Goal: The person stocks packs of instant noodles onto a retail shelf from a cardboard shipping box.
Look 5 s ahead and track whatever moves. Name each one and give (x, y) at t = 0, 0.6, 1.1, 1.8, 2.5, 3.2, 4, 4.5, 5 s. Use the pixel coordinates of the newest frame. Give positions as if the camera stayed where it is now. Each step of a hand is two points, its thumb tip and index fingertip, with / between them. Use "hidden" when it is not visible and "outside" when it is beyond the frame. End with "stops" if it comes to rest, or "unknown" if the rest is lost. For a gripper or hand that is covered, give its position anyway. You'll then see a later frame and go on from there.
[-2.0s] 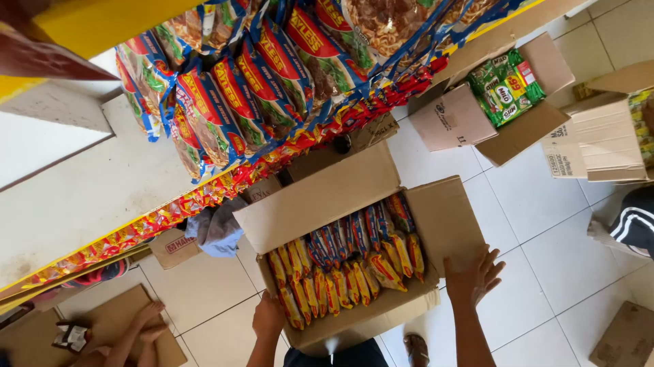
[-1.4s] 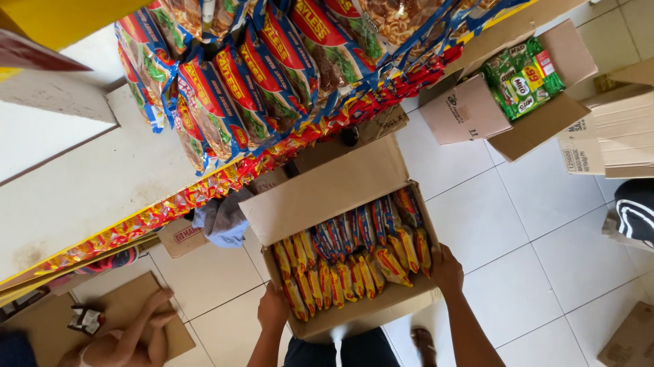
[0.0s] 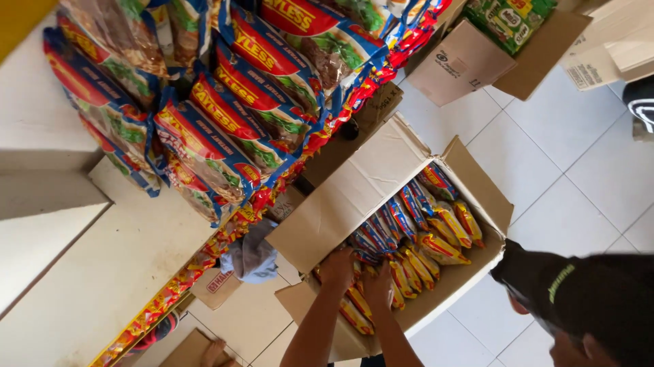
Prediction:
blue Payless noodle pack: (358, 263) (367, 266) (345, 311) (327, 334) (334, 326) (313, 324) (335, 289) (394, 73) (388, 56)
left hand: (354, 254)/(350, 253) (363, 270)/(360, 263) (323, 285)/(321, 282) (298, 313)/(300, 310) (299, 302)/(300, 303) (272, 299)/(273, 300) (271, 315)/(250, 274) (326, 100)/(302, 51) (330, 118)/(320, 18)
right hand: (363, 269)/(386, 256) (370, 281)/(380, 268) (368, 308)/(369, 296) (360, 331)/(358, 331) (369, 328)/(363, 324) (333, 341)/(332, 317) (372, 310)/(373, 299) (426, 114)/(420, 119) (393, 131)/(426, 104)

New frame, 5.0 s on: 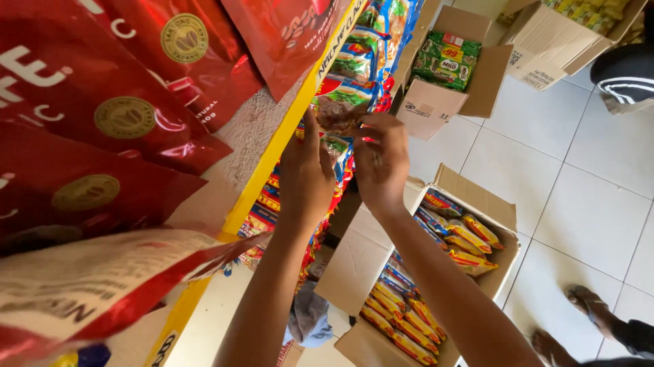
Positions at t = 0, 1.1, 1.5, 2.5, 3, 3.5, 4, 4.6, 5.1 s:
blue Payless noodle pack: (342, 107) (340, 91) stops
blue Payless noodle pack: hidden hidden hidden (435, 255) (432, 284) (428, 320) (382, 309) (320, 213) (306, 172)
left hand: (327, 147)/(304, 105) (417, 284)/(406, 263) (417, 248)/(408, 237) (426, 278)/(416, 261) (432, 295)/(426, 281) (411, 319)/(405, 299) (359, 300)/(356, 290) (293, 222)/(283, 203) (289, 185)/(271, 172)
right hand: (361, 140)/(368, 121) (438, 298)/(439, 284) (452, 276)/(453, 258) (437, 276)/(448, 256) (427, 309)/(435, 289) (432, 332)/(436, 310) (399, 322)/(392, 313) (351, 227)/(353, 219) (318, 203)/(325, 181)

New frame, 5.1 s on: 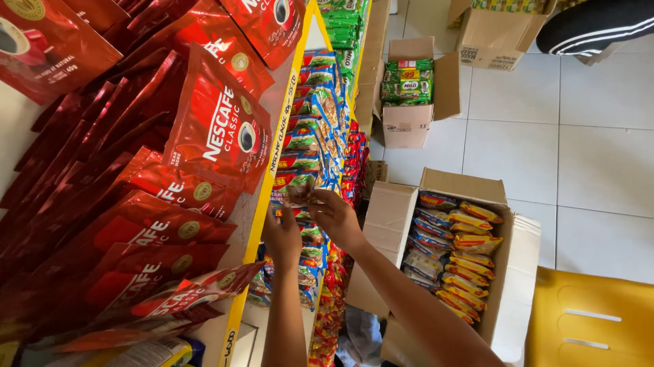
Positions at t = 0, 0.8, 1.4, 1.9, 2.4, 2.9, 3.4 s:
open cardboard box of noodles: (452, 267) (452, 267) (452, 267) (424, 255) (420, 235) (433, 225) (431, 221)
blue Payless noodle pack: (296, 190) (301, 164) stops
left hand: (286, 204)/(272, 198) (380, 315)/(371, 304) unknown
right hand: (314, 212)/(314, 193) (456, 303)/(459, 287) (515, 291)/(524, 281) (481, 267)/(481, 267) (478, 257)/(476, 248) (469, 266)/(466, 260) (462, 262)/(464, 257)

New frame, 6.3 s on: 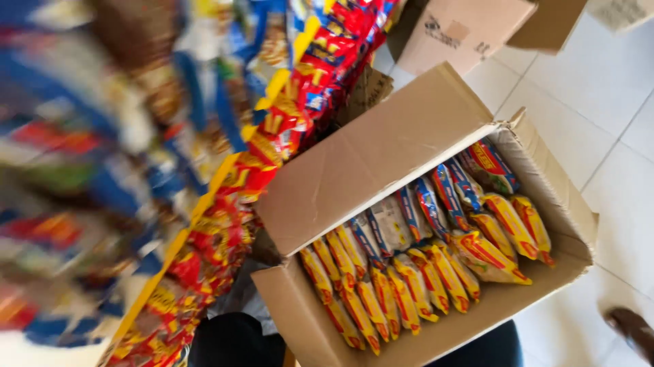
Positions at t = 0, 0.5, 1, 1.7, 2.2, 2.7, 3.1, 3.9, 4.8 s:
open cardboard box of noodles: hidden (423, 170) (436, 180) (417, 203) (413, 212) (406, 233) (403, 228) stops
yellow Payless noodle pack: (315, 273) (315, 273) (315, 273) (315, 273) (315, 273) (315, 273) (324, 273) (339, 272) (195, 325)

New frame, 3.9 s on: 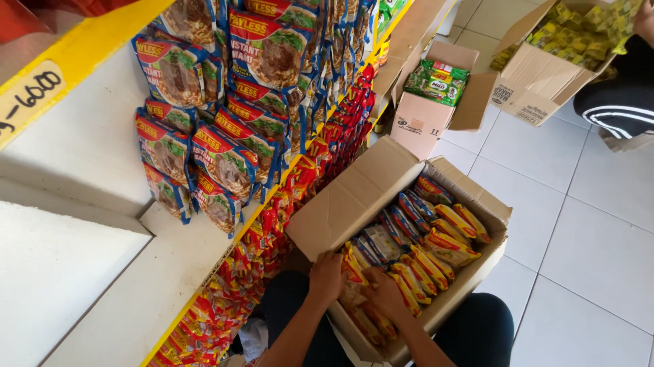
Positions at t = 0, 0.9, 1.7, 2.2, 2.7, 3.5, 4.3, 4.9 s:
yellow Payless noodle pack: (353, 275) (310, 271) (125, 235) (116, 222) (124, 204) (137, 195) (154, 197) (154, 197)
yellow Payless noodle pack: (358, 259) hidden hidden hidden hidden hidden (341, 279) (356, 274)
left hand: (348, 274)/(342, 257) (288, 281)/(280, 254) (144, 252)/(114, 234) (155, 242)/(121, 226) (153, 221)/(130, 211) (155, 223)/(132, 205) (338, 278)/(335, 270) (347, 260)/(352, 268)
right hand: (360, 289)/(364, 271) (338, 286)/(339, 267) (158, 253)/(165, 233) (166, 250)/(162, 226) (172, 239)/(161, 214) (182, 231)/(177, 209) (357, 301)/(355, 286) (352, 302)/(356, 277)

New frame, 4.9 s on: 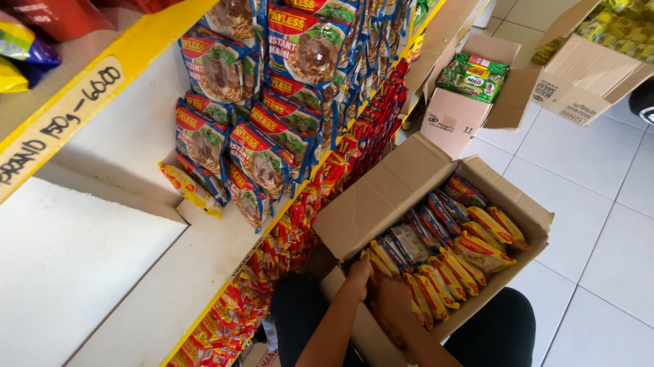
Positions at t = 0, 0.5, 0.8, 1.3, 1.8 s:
open cardboard box of noodles: (437, 255) (437, 255) (437, 255) (437, 246) (424, 252)
yellow Payless noodle pack: (376, 267) (386, 258) (384, 252) (404, 258) (424, 272)
left hand: (367, 253)/(371, 261) (375, 247)/(374, 243) (369, 251)/(354, 233) (334, 270)/(312, 272) (328, 309)/(329, 309)
right hand: (371, 295)/(376, 271) (398, 268)/(401, 255) (409, 261)/(406, 247) (436, 267)/(431, 255) (456, 284)/(451, 272)

